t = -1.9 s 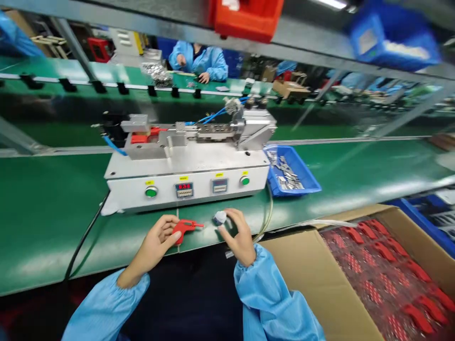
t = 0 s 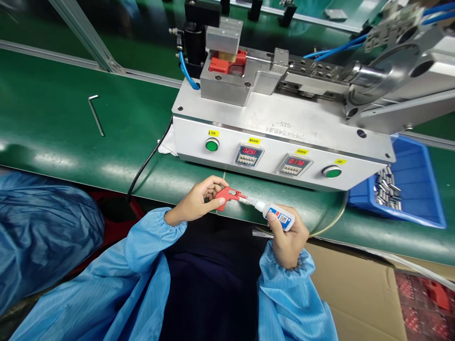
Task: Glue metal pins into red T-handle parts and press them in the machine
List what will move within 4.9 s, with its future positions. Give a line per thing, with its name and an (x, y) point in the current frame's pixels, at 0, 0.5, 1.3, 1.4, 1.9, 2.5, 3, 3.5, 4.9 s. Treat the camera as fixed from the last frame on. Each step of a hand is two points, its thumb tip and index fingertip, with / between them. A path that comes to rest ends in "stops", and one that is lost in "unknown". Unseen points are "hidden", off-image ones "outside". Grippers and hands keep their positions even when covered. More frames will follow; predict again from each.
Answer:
small white glue bottle: (279, 216) (282, 209) (273, 205) (275, 206) (278, 208) stops
left hand: (227, 198)/(226, 188) (226, 199)/(227, 188) (227, 201)/(227, 190) (226, 201)/(227, 191) (228, 202)/(230, 191) (228, 202)/(231, 192) (228, 204)/(227, 193) (227, 204)/(227, 192) (233, 202)/(236, 193)
right hand: (268, 208)/(267, 209) (274, 209)/(278, 204) (266, 208)/(270, 198) (266, 209)/(271, 195) (290, 212)/(290, 198) (356, 199)/(351, 194) (402, 199)/(401, 193) (374, 182)/(385, 188) (293, 47)/(289, 45)

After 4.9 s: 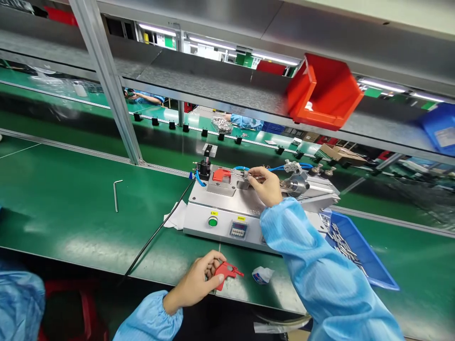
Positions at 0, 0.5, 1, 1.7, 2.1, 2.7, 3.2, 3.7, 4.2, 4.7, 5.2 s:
small metal pin: (246, 174) (245, 173) (245, 173) (245, 174) (245, 173) (246, 174) (245, 174) (237, 172) (239, 171) hidden hidden
right hand: (248, 175)/(246, 173) (247, 175)/(246, 173) (247, 175)/(245, 173) (246, 177)/(245, 174) (248, 177)/(248, 174) (248, 174)/(248, 172) (246, 175)/(245, 173) (240, 172)/(237, 170) (241, 171)/(240, 170) (241, 174)/(235, 175) (225, 174)/(220, 174)

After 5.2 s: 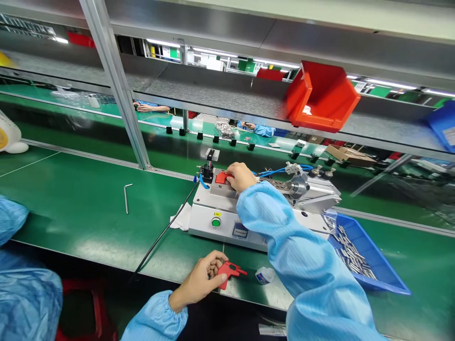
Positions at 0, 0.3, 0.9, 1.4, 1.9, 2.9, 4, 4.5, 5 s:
red plastic handle part: (228, 270) (228, 266) (224, 175) (228, 177) (225, 176) (219, 180) stops
red plastic handle part: (223, 177) (237, 163) (267, 219) (266, 217) (231, 273) (222, 286) stops
left hand: (227, 274)/(227, 263) (228, 273)/(225, 259) (222, 178)/(224, 171) (225, 179)/(226, 179) (220, 183)/(226, 181) (215, 226)/(214, 223) (208, 234)/(211, 223) (211, 228)/(213, 223) (212, 223)/(210, 222)
right hand: (227, 177)/(222, 178) (240, 169)/(237, 167) (275, 217)/(271, 216) (274, 215)/(269, 214) (246, 265)/(239, 265) (294, 263)/(290, 254) (295, 271)/(290, 260) (290, 260)/(293, 240) (290, 258)/(287, 244)

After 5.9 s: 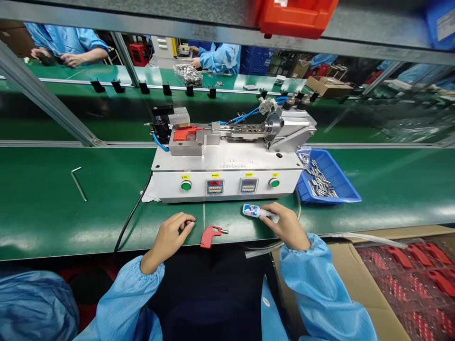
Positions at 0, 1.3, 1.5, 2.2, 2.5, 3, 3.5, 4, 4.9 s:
small white glue bottle: (253, 211) (255, 207) (254, 206) (254, 206) (254, 204) (256, 202) (259, 201) (258, 201) (254, 201)
right hand: (260, 212)/(258, 208) (252, 205)/(256, 205) (250, 208)/(253, 203) (249, 207)/(252, 202) (249, 206)/(253, 200) (251, 204)/(256, 200) (253, 203)/(258, 200) (253, 204)/(258, 200) (229, 226)/(228, 218)

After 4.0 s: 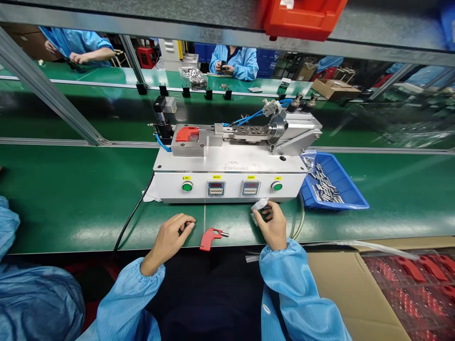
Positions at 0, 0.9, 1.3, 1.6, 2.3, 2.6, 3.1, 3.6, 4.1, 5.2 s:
red plastic handle part: (186, 134) (186, 134) (186, 134) (186, 134) (186, 134) (186, 134) (186, 134) (186, 134) (186, 134) (133, 147)
red plastic handle part: (209, 237) (209, 237) (206, 232) (212, 233) (211, 229) (210, 227) (211, 228) (127, 205) hidden hidden
small white glue bottle: (259, 205) (255, 204) (255, 204) (255, 204) (253, 206) (249, 225) (253, 221) (258, 217) (259, 210) (257, 208)
left hand: (192, 221)/(194, 225) (190, 220)/(193, 223) (206, 232)/(207, 226) (213, 232)/(212, 227) (213, 229)/(209, 223) (212, 228)/(208, 223) (210, 228)/(208, 223) (128, 200)/(121, 197) (86, 165)/(77, 172) (134, 141)/(139, 147)
right hand: (254, 207)/(260, 203) (229, 229)/(229, 221) (213, 232)/(213, 228) (236, 231)/(233, 222) (247, 209)/(252, 205) (260, 222)/(245, 220) (254, 221)/(248, 217) (252, 217)/(254, 210) (256, 211)/(256, 205) (252, 208)/(252, 199)

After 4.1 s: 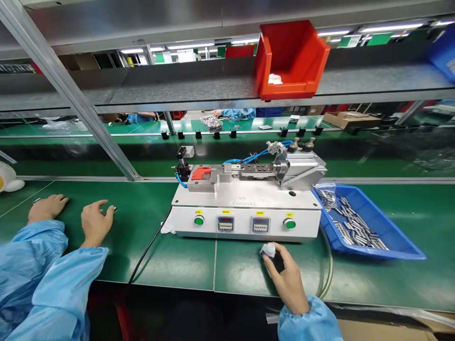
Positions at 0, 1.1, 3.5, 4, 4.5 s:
red plastic handle part: (200, 173) (156, 188) hidden (101, 220) (101, 220)
left hand: (118, 200)/(110, 206) (156, 184)/(159, 187) unknown

